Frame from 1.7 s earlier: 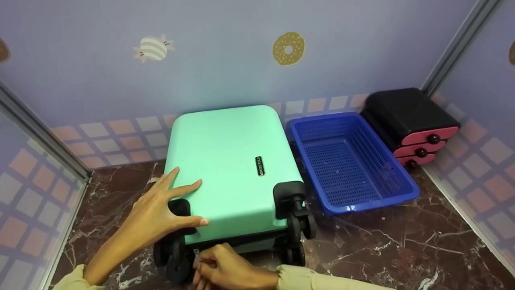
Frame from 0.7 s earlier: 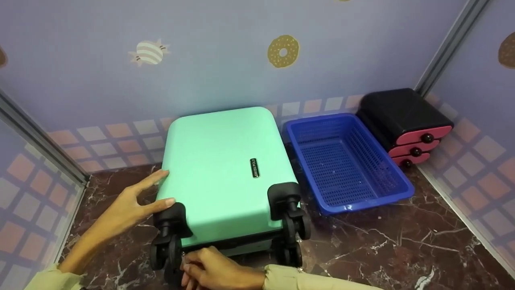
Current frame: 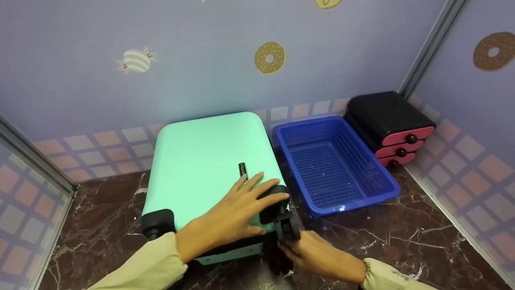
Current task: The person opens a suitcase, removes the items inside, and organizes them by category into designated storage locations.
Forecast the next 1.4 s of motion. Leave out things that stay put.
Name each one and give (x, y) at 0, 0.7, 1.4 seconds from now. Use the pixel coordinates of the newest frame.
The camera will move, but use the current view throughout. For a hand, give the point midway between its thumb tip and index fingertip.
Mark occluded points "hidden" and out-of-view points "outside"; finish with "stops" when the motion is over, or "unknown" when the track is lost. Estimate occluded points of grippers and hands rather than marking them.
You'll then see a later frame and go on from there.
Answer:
mint green suitcase: (214, 181) (212, 181) (196, 175)
left hand: (275, 211) (280, 202) (198, 178)
right hand: (277, 242) (283, 199) (284, 200)

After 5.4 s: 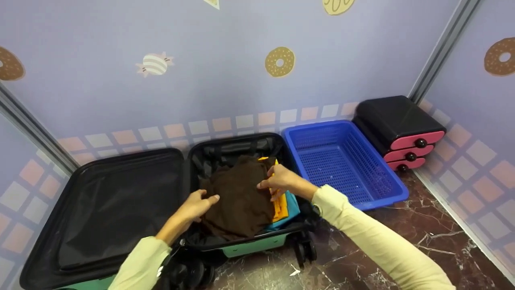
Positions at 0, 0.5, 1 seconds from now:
brown garment: (237, 199) (238, 198) (239, 181)
right hand: (259, 178) (245, 174) (241, 150)

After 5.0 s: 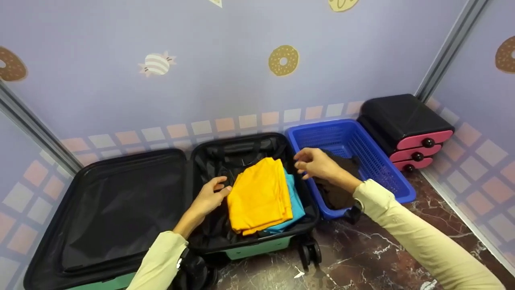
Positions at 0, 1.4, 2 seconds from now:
yellow garment: (260, 197) (261, 195) (263, 184)
left hand: (227, 179) (231, 195) (231, 179)
right hand: (293, 160) (276, 179) (277, 165)

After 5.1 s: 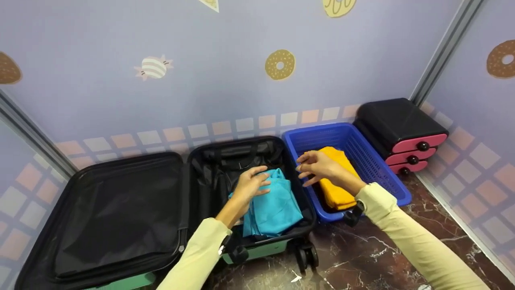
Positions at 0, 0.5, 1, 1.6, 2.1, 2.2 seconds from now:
turquoise garment: (271, 205) (267, 203) (264, 204) (265, 203) (273, 189) (275, 186)
left hand: (264, 167) (235, 185) (236, 198) (244, 205) (247, 185) (248, 181)
right hand: (294, 163) (276, 173) (274, 184) (266, 183) (271, 165) (274, 162)

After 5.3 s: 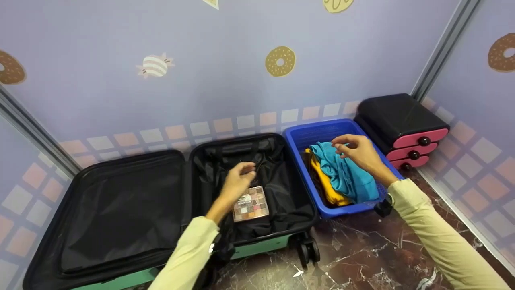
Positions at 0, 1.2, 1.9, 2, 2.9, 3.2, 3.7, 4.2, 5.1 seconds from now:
pink drawer with black knob: (421, 139) (421, 139) (421, 137) (421, 137) (425, 142) (428, 145) (430, 147) stops
left hand: (252, 165) (182, 183) (181, 192) stops
right hand: (330, 141) (390, 137) (420, 142) (423, 139) (423, 140) (431, 147) (436, 153) (437, 153) (394, 135)

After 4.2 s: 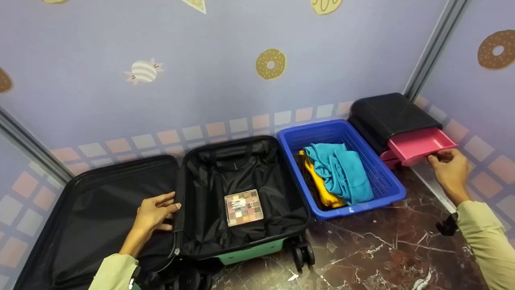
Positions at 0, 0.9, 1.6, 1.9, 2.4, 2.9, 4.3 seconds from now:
right hand: (430, 152) (386, 135) (283, 161) (252, 168) (236, 185) (239, 209) (238, 204)

